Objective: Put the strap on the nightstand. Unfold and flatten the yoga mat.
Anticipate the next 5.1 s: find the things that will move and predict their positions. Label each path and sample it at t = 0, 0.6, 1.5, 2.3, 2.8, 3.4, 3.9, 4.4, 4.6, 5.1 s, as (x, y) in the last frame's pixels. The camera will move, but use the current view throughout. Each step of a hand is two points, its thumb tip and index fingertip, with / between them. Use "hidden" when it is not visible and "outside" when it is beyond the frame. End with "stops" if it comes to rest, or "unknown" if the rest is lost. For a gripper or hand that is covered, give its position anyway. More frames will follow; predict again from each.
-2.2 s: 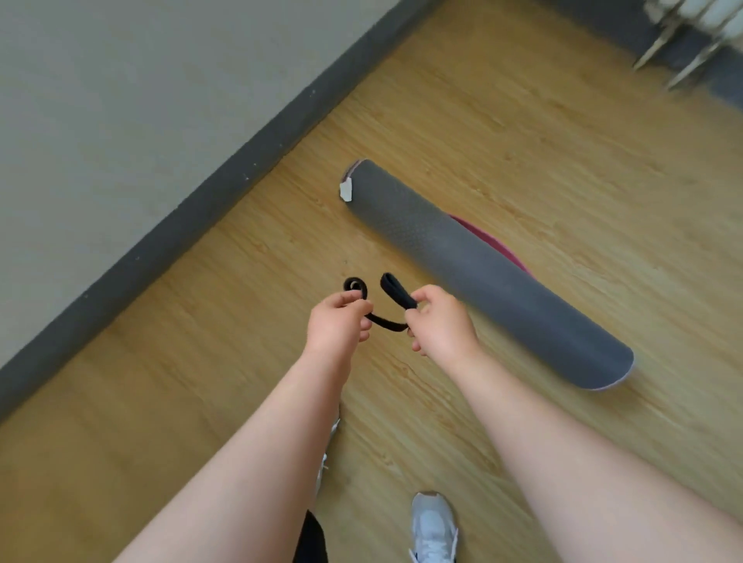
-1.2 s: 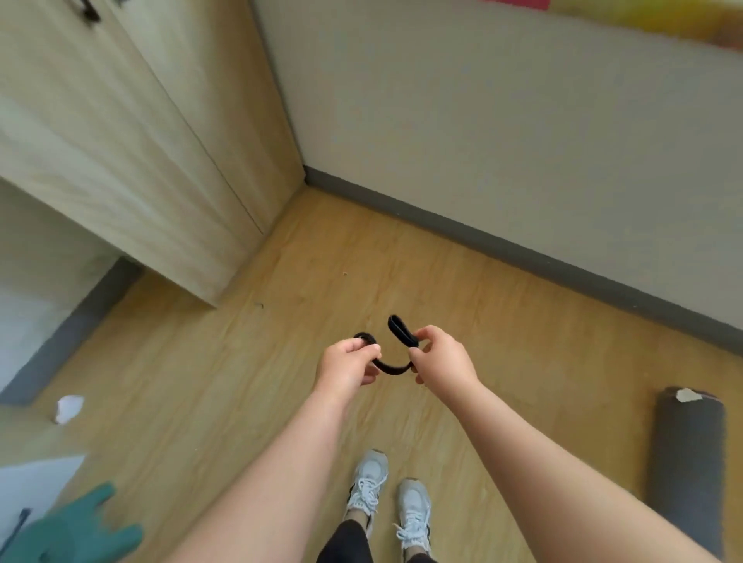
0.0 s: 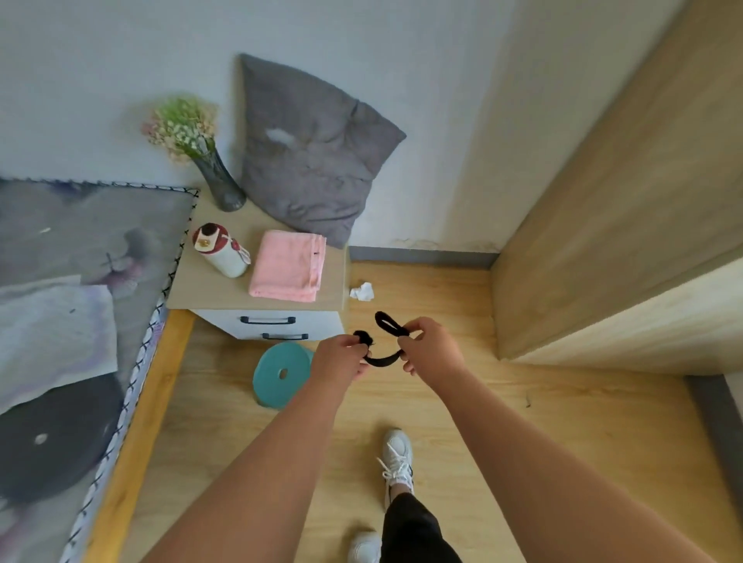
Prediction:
black strap: (384, 361) (319, 296) (313, 270) (331, 288) (329, 286) (329, 286) hidden hidden hidden hidden
left hand: (362, 351)/(368, 345) (305, 277)/(309, 274) (298, 265)/(298, 263) (322, 286)/(312, 291) (328, 288)/(325, 286) (482, 380)/(486, 373) outside outside unknown
right hand: (407, 341)/(401, 332) (330, 281)/(325, 278) (314, 253)/(311, 251) (338, 272)/(339, 264) (357, 281)/(357, 273) (505, 416)/(517, 408) outside unknown

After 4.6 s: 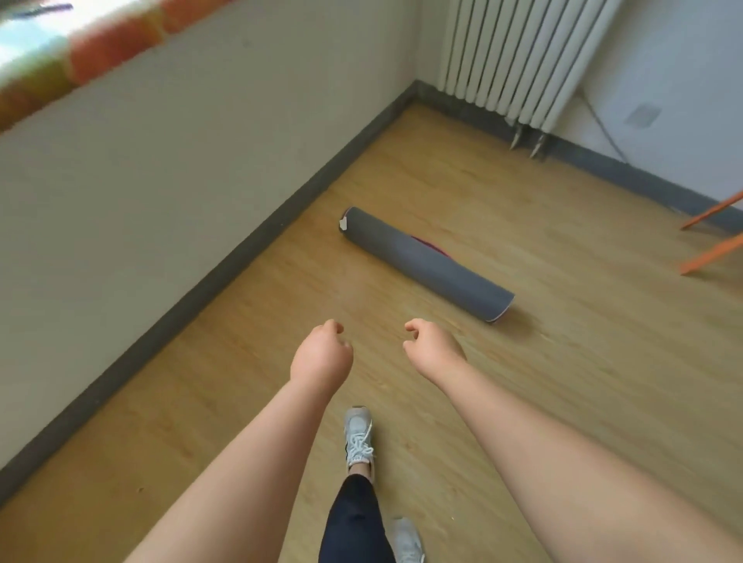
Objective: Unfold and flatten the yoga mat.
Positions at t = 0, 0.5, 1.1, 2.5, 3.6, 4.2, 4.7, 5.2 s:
pink and grey yoga mat: (425, 265) (425, 265) (425, 265) (423, 259) (436, 238) (429, 254) (424, 260) (415, 266)
left hand: (341, 337)/(336, 324) (383, 233)/(385, 229) (399, 211)/(408, 207) (412, 257)/(425, 240) (428, 224)/(425, 227) (431, 233)/(427, 236) (425, 238)/(422, 240) (406, 263)/(409, 252)
right hand: (411, 340)/(404, 324) (449, 263)/(448, 249) (448, 233)/(452, 221) (426, 260)/(428, 241) (451, 226)/(453, 227) (438, 236)/(441, 243) (436, 242)/(438, 252) (416, 265)/(428, 262)

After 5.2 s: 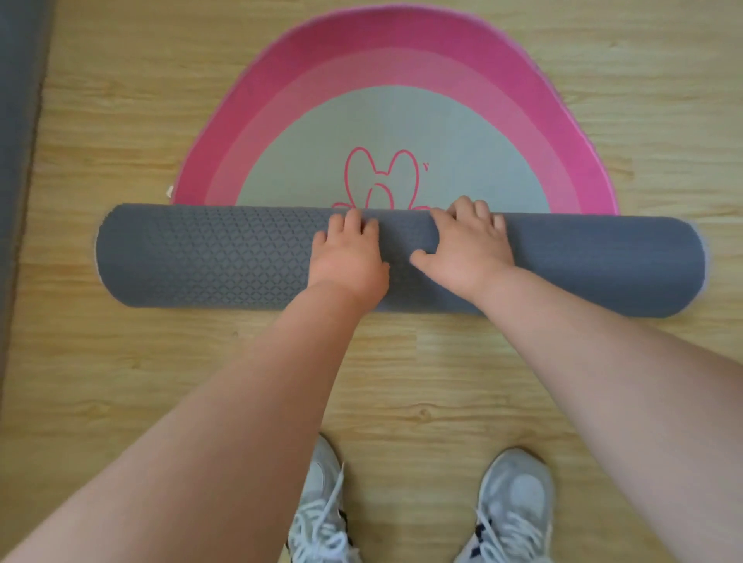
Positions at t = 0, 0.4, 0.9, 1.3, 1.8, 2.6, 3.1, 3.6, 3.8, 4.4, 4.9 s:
pink and grey yoga mat: (398, 238) (402, 288) (401, 345) (394, 389) (394, 486) outside outside outside outside outside outside
left hand: (383, 259)/(368, 221) (357, 358)/(361, 315) (366, 410)/(371, 347) (362, 505)/(367, 443) outside/(350, 555) outside outside outside outside outside outside
right hand: (415, 248)/(434, 216) (432, 360)/(442, 294) (451, 421)/(442, 364) (443, 515)/(445, 436) outside/(437, 533) outside outside outside outside outside outside

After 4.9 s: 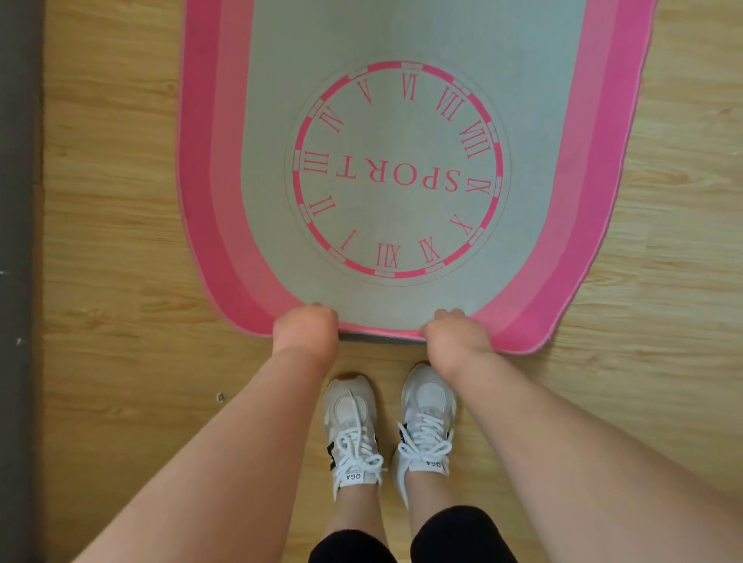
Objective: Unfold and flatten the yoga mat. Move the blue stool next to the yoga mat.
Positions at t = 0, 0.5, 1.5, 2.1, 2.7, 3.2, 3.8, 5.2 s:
pink and grey yoga mat: (406, 81) (410, 9) (420, 3) stops
left hand: (312, 331)/(324, 327) (305, 373)/(323, 356) unknown
right hand: (446, 340)/(428, 333) (443, 382)/(418, 355) unknown

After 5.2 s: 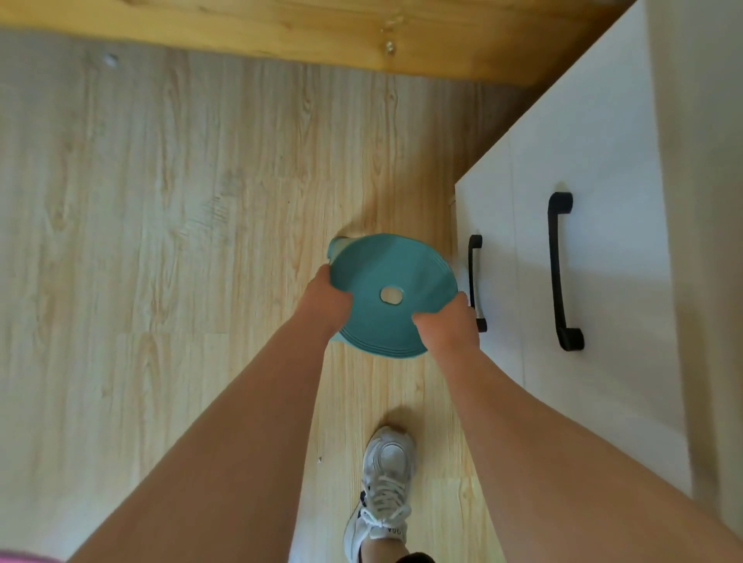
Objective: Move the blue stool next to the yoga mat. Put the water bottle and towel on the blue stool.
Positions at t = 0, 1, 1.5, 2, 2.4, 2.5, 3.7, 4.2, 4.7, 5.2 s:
blue plastic stool: (391, 295) outside outside outside outside outside outside stops
left hand: (346, 295)/(343, 272) outside outside outside outside outside unknown
right hand: (422, 318)/(443, 300) outside outside outside outside outside unknown

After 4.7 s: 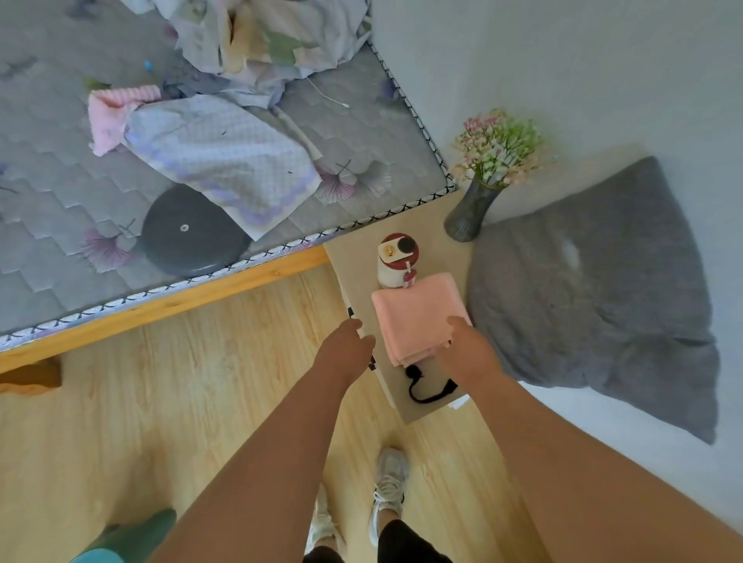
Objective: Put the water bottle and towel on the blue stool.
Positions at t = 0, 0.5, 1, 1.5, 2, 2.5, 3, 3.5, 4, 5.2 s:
white water bottle with red lid: (397, 259) (398, 259) (388, 257) (261, 301) (100, 464) outside outside outside stops
left hand: (370, 335)/(360, 321) (388, 274)/(380, 253) (373, 272)/(372, 244) (250, 326)/(233, 297) (80, 505)/(57, 489) outside outside outside outside (295, 375)/(305, 380)
right hand: (438, 349)/(447, 321) (406, 279)/(427, 251) (390, 275)/(395, 248) (266, 319)/(259, 294) (96, 492)/(92, 458) outside outside outside outside (346, 359)/(330, 348)

